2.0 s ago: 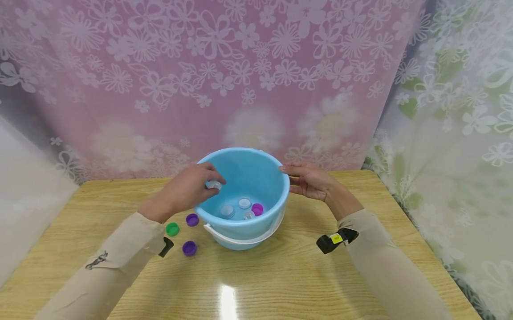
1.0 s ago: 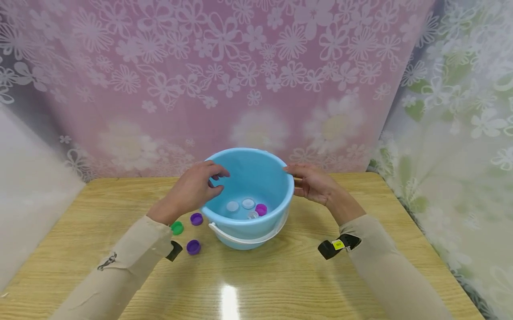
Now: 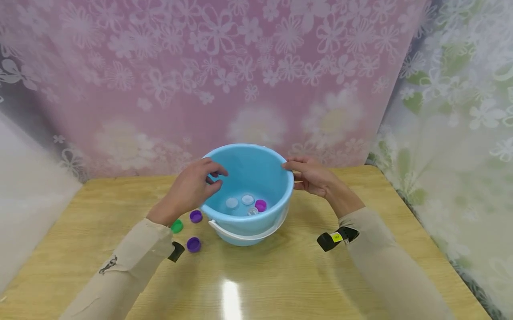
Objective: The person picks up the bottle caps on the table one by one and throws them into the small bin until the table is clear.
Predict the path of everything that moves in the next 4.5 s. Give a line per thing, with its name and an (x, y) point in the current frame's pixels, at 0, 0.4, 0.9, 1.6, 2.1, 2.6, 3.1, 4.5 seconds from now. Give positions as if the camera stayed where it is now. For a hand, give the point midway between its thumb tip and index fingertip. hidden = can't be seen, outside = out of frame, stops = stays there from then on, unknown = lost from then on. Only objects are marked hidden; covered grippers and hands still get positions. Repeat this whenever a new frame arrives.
left hand: (230, 180) (228, 181) (229, 182) (228, 179) (221, 166) (185, 196) (188, 223) (181, 219)

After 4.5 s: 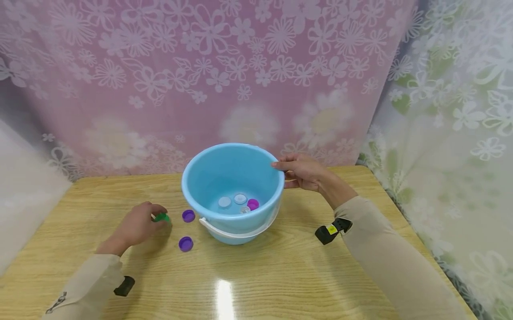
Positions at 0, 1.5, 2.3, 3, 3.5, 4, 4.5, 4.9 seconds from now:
green bottle cap: (162, 218) (212, 165) (225, 173) (227, 179) (227, 180) (233, 207) stops
left hand: (173, 218) (224, 167) (236, 174) (238, 182) (237, 183) (236, 176) (200, 153) (182, 176)

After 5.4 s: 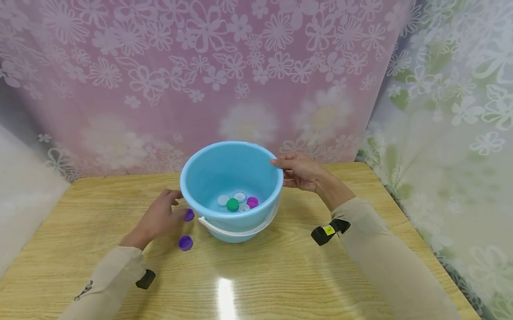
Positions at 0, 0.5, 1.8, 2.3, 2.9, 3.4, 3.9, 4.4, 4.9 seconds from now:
purple bottle cap: (188, 215) (188, 214) (184, 216) (167, 197) (160, 170) (187, 165) (202, 172) (219, 183) (226, 192)
left hand: (194, 202) (198, 211) (195, 218) (179, 198) (173, 169) (198, 164) (213, 174) (230, 186) (238, 196)

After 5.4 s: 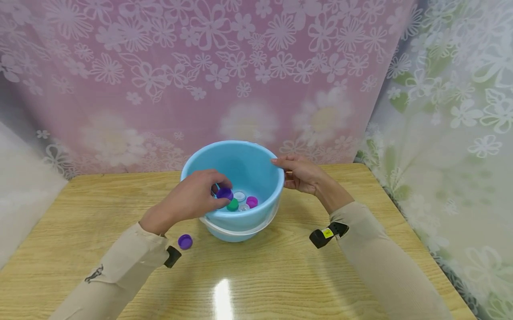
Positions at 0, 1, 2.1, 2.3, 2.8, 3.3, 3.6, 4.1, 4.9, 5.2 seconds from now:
purple bottle cap: (224, 195) (238, 194) stops
purple bottle cap: (185, 242) (185, 242) (185, 242) (185, 242) (185, 241) (185, 240) (185, 240) (182, 240) (157, 173) (170, 139)
left hand: (236, 197) (228, 179) (195, 221) (197, 230) (198, 241) (198, 242) (198, 242) (196, 240) (171, 172) (182, 142)

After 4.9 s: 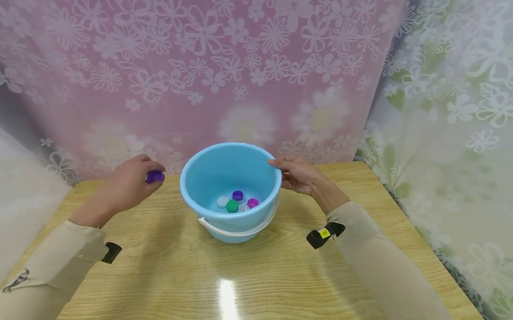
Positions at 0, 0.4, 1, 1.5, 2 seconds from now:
purple bottle cap: (155, 177) (166, 144) (216, 134) (229, 139) (229, 157)
left hand: (170, 176) (180, 147) (228, 137) (241, 141) (239, 160)

